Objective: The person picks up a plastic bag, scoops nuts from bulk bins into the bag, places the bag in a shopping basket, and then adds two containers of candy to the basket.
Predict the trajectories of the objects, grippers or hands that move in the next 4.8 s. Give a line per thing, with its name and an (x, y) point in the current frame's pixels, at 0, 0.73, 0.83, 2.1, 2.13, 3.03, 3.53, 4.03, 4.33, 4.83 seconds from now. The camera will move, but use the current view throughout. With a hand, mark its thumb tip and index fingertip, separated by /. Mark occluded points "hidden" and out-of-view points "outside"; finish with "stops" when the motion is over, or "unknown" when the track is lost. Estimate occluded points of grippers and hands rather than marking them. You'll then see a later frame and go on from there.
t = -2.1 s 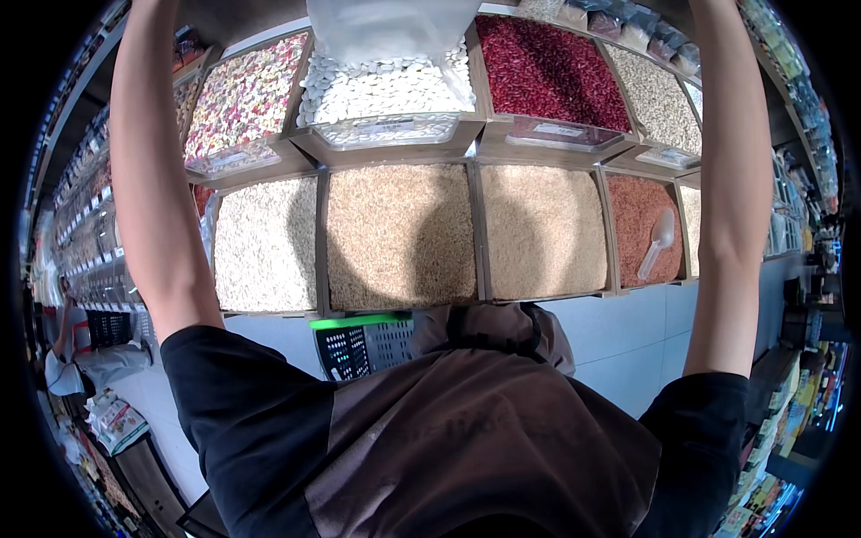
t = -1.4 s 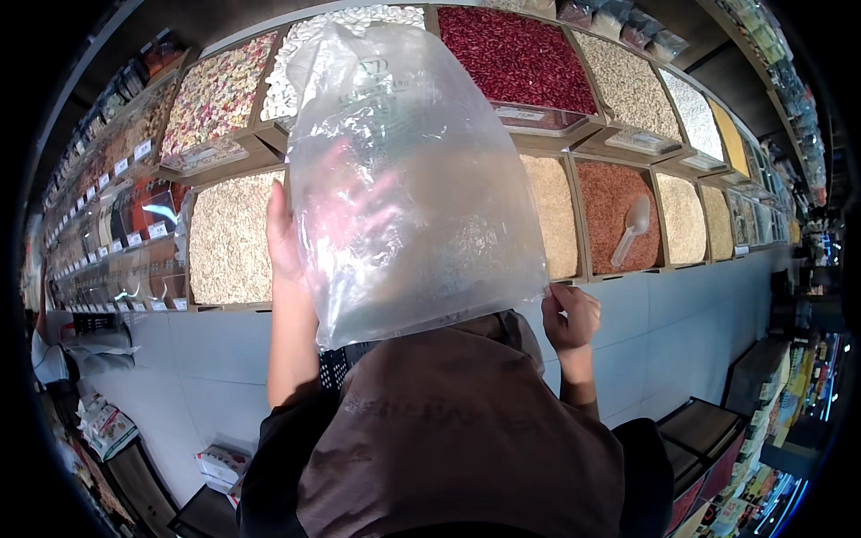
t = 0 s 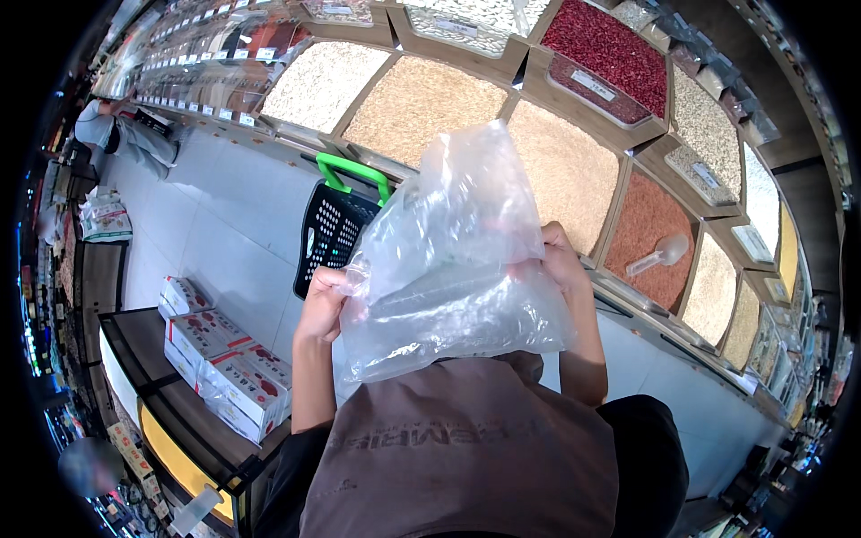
clear plastic bag: (451, 256) (311, 279) (300, 286) (353, 301) (358, 307) (428, 379) (439, 358) (466, 381) (495, 394) (547, 403)
black shopping basket with green handle: (339, 231) (339, 231) (346, 245) (331, 334) (330, 338) (458, 406) (481, 370) (509, 378) (530, 384) (574, 388)
left hand: (358, 283)/(367, 289) (294, 318)/(290, 318) (300, 317)/(294, 321) (375, 314)/(377, 319) (378, 325)/(380, 329) (428, 360)/(438, 358) (422, 334)/(428, 328) (456, 360)/(462, 354) (484, 380)/(488, 373) (542, 396)/(543, 389)
right hand: (520, 249)/(511, 251) (397, 202)/(400, 195) (374, 187)/(376, 175) (351, 294)/(342, 293) (355, 302)/(347, 301) (400, 378)/(401, 379) (406, 361)/(406, 363) (443, 387)/(441, 388) (472, 405)/(470, 405) (530, 417)/(529, 419)

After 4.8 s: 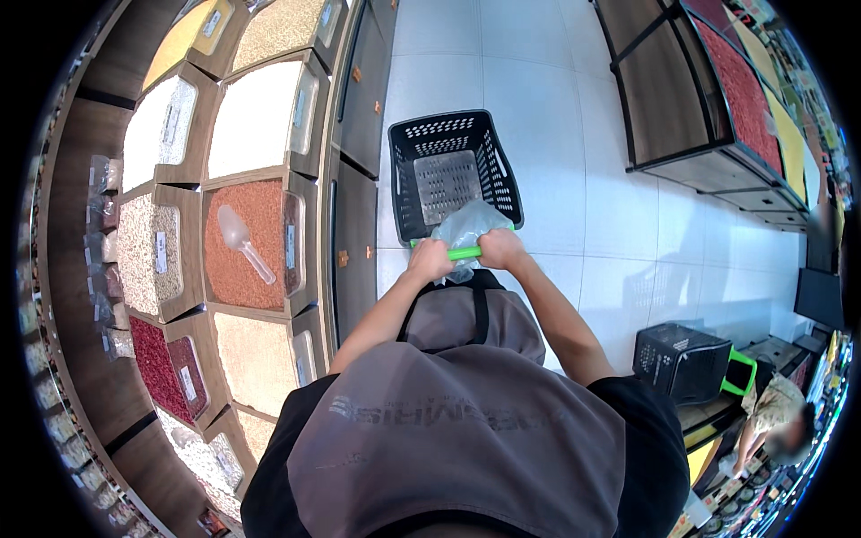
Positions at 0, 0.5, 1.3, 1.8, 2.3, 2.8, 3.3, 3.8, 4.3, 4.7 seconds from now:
clear plastic bag: (468, 226) (457, 149) (428, 54) outside outside stops
black shopping basket with green handle: (452, 175) (433, 99) (418, 17) outside outside outside outside outside outside outside
left hand: (451, 259)/(446, 256) (436, 169)/(432, 169) (422, 63)/(417, 63) outside outside outside outside outside outside outside
right hand: (484, 255)/(488, 252) (468, 166)/(474, 166) (446, 60)/(454, 63) (443, 21)/(450, 24) (442, 5)/(449, 7) outside outside outside outside outside

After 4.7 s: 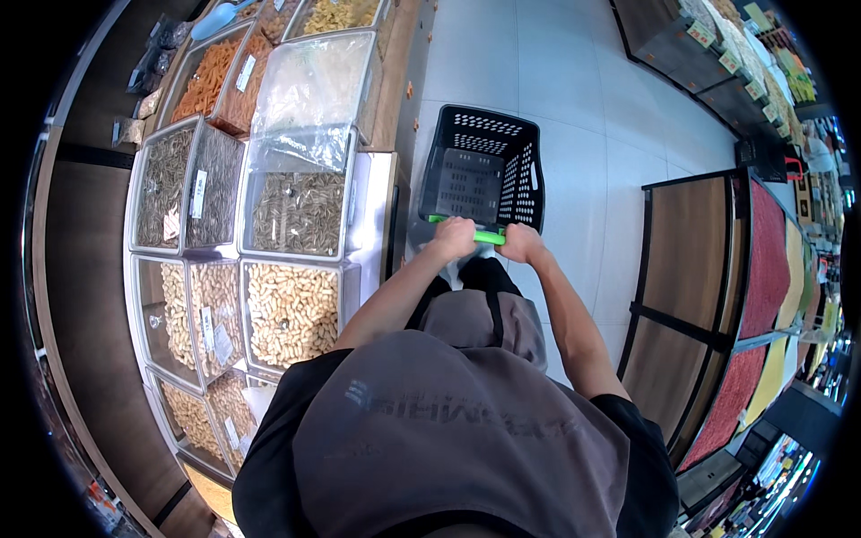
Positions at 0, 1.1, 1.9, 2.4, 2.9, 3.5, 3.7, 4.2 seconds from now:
black shopping basket with green handle: (482, 171) (483, 77) (478, 24) (490, 5) outside outside outside outside
left hand: (471, 242)/(466, 237) (474, 134)/(470, 133) (469, 59)/(470, 55) (474, 21)/(465, 11) (494, 13)/(491, 10) outside outside outside
right hand: (499, 247)/(509, 244) (506, 132)/(514, 132) (496, 64)/(504, 68) (493, 33)/(502, 39) (516, 18)/(525, 24) outside outside outside

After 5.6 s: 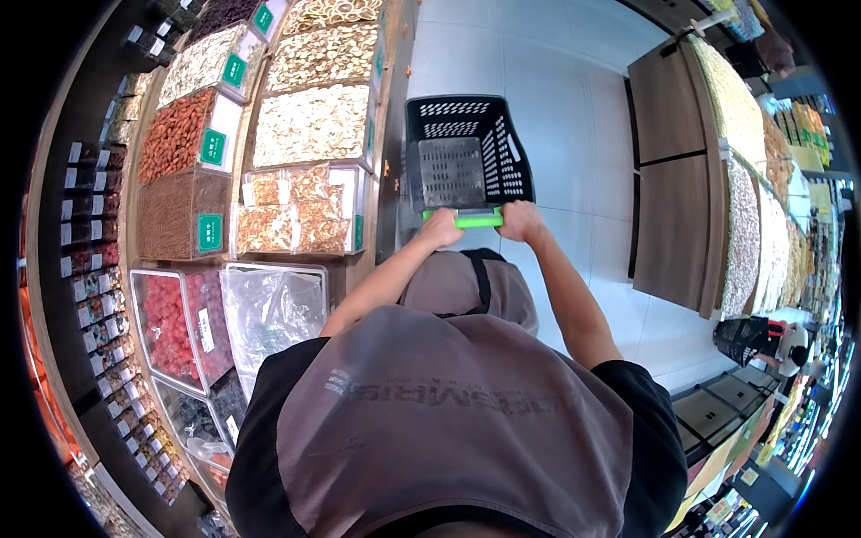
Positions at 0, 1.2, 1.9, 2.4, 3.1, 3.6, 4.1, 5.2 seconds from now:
black shopping basket with green handle: (467, 155) (464, 83) (437, 82) (392, 105) (376, 90) stops
clear plastic bag: (273, 315) (273, 315) (273, 315) (273, 315) (273, 315) (283, 326) (281, 323) (239, 285)
left hand: (460, 230)/(451, 220) (404, 124)/(396, 126) (413, 150)/(414, 156) (347, 203)/(350, 199) (286, 286)/(271, 296) (293, 281)/(283, 286) (299, 276)/(282, 285) (268, 367)/(267, 359)
right hand: (501, 225)/(509, 223) (386, 106)/(394, 117) (380, 93)/(388, 106) (352, 83)/(363, 68) (278, 253)/(268, 244) (325, 199)/(320, 199) (366, 199)/(355, 207) (248, 182)/(243, 190)

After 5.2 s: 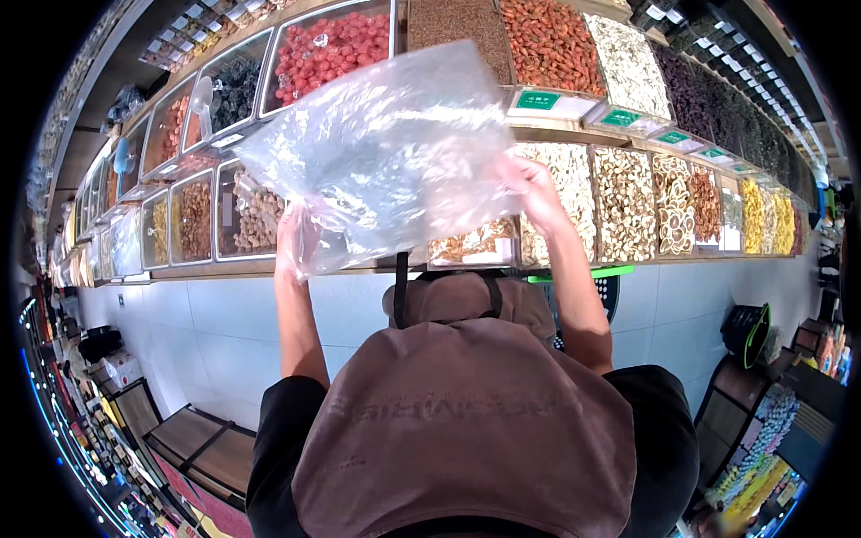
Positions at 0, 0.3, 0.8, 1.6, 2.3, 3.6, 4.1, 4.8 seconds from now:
clear plastic bag: (383, 159) (383, 206) (370, 208) (405, 171) (405, 180) (366, 209) (369, 204) (364, 214)
left hand: (301, 201)/(309, 196) (274, 226)/(269, 220) (432, 200)/(423, 203) (387, 171)/(395, 179) (387, 190)/(397, 197) (396, 195)/(397, 201) (391, 202)/(392, 207) (397, 221)/(396, 225)
right hand: (499, 173)/(489, 162) (465, 187)/(447, 197) (432, 215)/(431, 221) (526, 63)/(544, 41) (545, 28)/(557, 26) (369, 223)/(360, 220) (529, 79)/(546, 31) (549, 35)/(561, 31)

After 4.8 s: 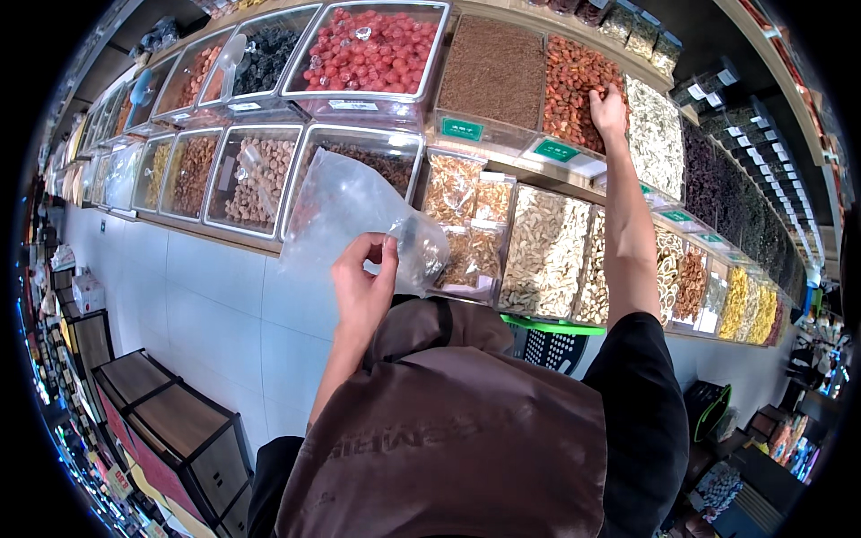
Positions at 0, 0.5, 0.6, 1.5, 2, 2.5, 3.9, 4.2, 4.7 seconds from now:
clear plastic bag: (361, 226) (354, 223) (353, 218) (358, 217) (358, 217) (356, 221) (345, 216) (304, 216) (345, 214)
handful of reddish-brown nuts: (600, 102) (598, 126) (529, 168) hidden hidden hidden hidden hidden hidden
left hand: (391, 241)/(389, 245) (391, 216)/(391, 220) (391, 207)/(390, 213) (384, 231)/(383, 234) (390, 241)/(388, 244) (385, 239)/(382, 241) (296, 215)/(302, 216) (231, 208)/(238, 208) (277, 197)/(283, 195)
right hand: (590, 90)/(602, 89) (596, 101)/(592, 105) (513, 139)/(515, 147) (541, 88)/(559, 65) (551, 88)/(572, 76) (583, 73)/(588, 77) (384, 246)/(377, 251) (502, 247)/(498, 249) (380, 299)/(384, 294)

